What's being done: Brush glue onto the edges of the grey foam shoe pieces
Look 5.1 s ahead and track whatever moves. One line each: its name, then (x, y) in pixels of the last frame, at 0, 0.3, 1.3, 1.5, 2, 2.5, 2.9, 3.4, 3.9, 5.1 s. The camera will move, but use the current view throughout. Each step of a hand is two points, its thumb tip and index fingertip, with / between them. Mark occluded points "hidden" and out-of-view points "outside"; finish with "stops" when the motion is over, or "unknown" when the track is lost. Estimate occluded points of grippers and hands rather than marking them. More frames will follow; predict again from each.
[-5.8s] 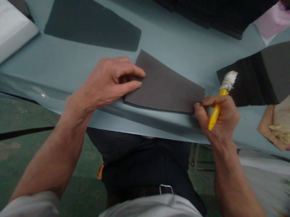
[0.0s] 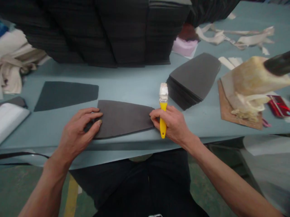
yellow-handled glue brush: (163, 110) (156, 111) (144, 113) (145, 113) (139, 111) (134, 111) (142, 112) (139, 113) (141, 115) (144, 111)
left hand: (99, 121)/(102, 115) (99, 122)/(102, 116) (130, 124)/(121, 103) (129, 124)/(116, 102) (128, 121)/(117, 102) (121, 117)/(118, 103) (121, 117)/(117, 103) (123, 120)/(120, 105) (129, 123)/(126, 109) (66, 102)/(72, 104)
right hand: (154, 118)/(152, 120) (144, 119)/(143, 121) (134, 120)/(134, 121) (134, 120)/(134, 121) (128, 117)/(125, 118) (126, 118)/(122, 114) (133, 119)/(130, 115) (133, 119)/(129, 115) (134, 120)/(129, 117) (131, 120)/(129, 115)

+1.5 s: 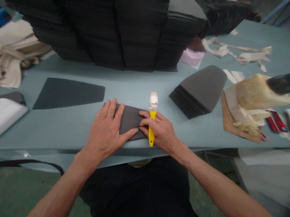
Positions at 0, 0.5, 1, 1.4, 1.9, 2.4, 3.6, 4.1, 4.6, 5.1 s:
yellow-handled glue brush: (152, 119) (148, 117) (141, 116) (149, 117) (146, 118) (148, 120) (154, 118) (117, 109) (149, 111) (166, 116)
dark tapered fabric piece: (68, 93) (68, 93) (68, 93) (68, 93) (68, 93) (68, 93) (70, 96) (90, 116) (117, 122) (129, 125)
left hand: (135, 129)/(123, 105) (134, 126)/(124, 105) (127, 121)/(124, 106) (128, 122)/(124, 106) (130, 124)/(126, 108) (135, 128)/(133, 113) (72, 101)/(76, 104) (88, 125)/(92, 124) (76, 133)/(75, 124) (104, 147)/(90, 128)
right hand: (141, 126)/(141, 127) (137, 123)/(133, 122) (133, 123)/(128, 118) (140, 124)/(137, 120) (139, 123)/(135, 119) (140, 125)/(136, 122) (139, 125)/(137, 121) (96, 116)/(107, 110) (134, 114)/(140, 114) (150, 120)/(157, 119)

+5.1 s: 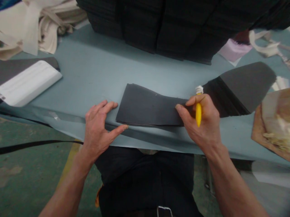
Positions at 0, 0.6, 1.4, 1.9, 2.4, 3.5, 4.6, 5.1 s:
yellow-handled glue brush: (199, 105) (200, 108) (200, 108) (200, 108) (200, 108) (200, 108) (219, 134) outside
dark tapered fabric piece: (153, 108) (153, 108) (153, 107) (154, 107) (154, 107) (157, 106) (149, 104) (149, 104)
left hand: (125, 124)/(116, 103) (125, 121)/(122, 110) (125, 122)/(123, 109) (125, 122)/(124, 109) (126, 122)/(124, 108) (157, 112)/(160, 105) (158, 109)/(155, 103) unknown
right hand: (178, 107)/(186, 107) (180, 109)/(189, 110) (180, 109)/(185, 107) (181, 109)/(186, 106) (182, 109)/(186, 107) (182, 109)/(186, 107) (202, 133)/(205, 138) outside/(273, 139)

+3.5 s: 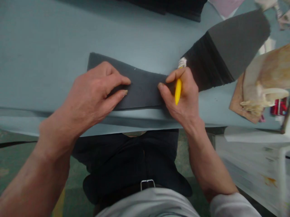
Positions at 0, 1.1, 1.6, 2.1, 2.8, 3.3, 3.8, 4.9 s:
yellow-handled glue brush: (180, 81) (196, 109) outside outside outside outside outside outside
dark tapered fabric piece: (131, 86) (121, 82) stops
left hand: (127, 92)/(133, 84) (128, 88)/(127, 81) unknown
right hand: (160, 85)/(165, 83) (178, 111)/(182, 117) outside/(250, 108) outside outside outside outside/(281, 86) outside/(284, 77)

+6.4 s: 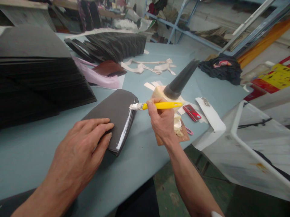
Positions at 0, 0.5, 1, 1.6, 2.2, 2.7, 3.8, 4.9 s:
yellow-handled glue brush: (156, 106) (152, 94) (159, 86) (139, 101) (85, 119) (93, 116) (125, 85) (114, 80)
left hand: (110, 135)/(114, 128) (110, 136)/(114, 127) (110, 135)/(114, 127) (119, 139)/(114, 126) (122, 143)/(117, 125) (120, 142)/(114, 125) (122, 146)/(115, 126) (120, 145)/(115, 127)
right hand: (147, 101)/(146, 105) (143, 90)/(144, 96) (148, 81)/(149, 88) (126, 92)/(132, 101) (67, 118)/(79, 123) (79, 115)/(83, 118) (115, 83)/(120, 89) (101, 76)/(114, 92)

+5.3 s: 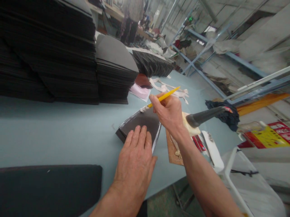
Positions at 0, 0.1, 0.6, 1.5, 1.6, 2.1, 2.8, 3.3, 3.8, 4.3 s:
yellow-handled glue brush: (159, 99) (158, 100) (153, 102) (146, 103) (153, 99) (162, 95) (165, 93) (165, 93) (176, 94) (172, 95)
right hand: (150, 94)/(153, 108) (147, 95)/(152, 110) (136, 96)/(144, 111) (133, 97)/(142, 109) (142, 94)/(148, 105) (152, 90)/(156, 100) (156, 87)/(159, 98) (155, 87)/(160, 100) (168, 86)/(169, 99) (166, 86)/(166, 99)

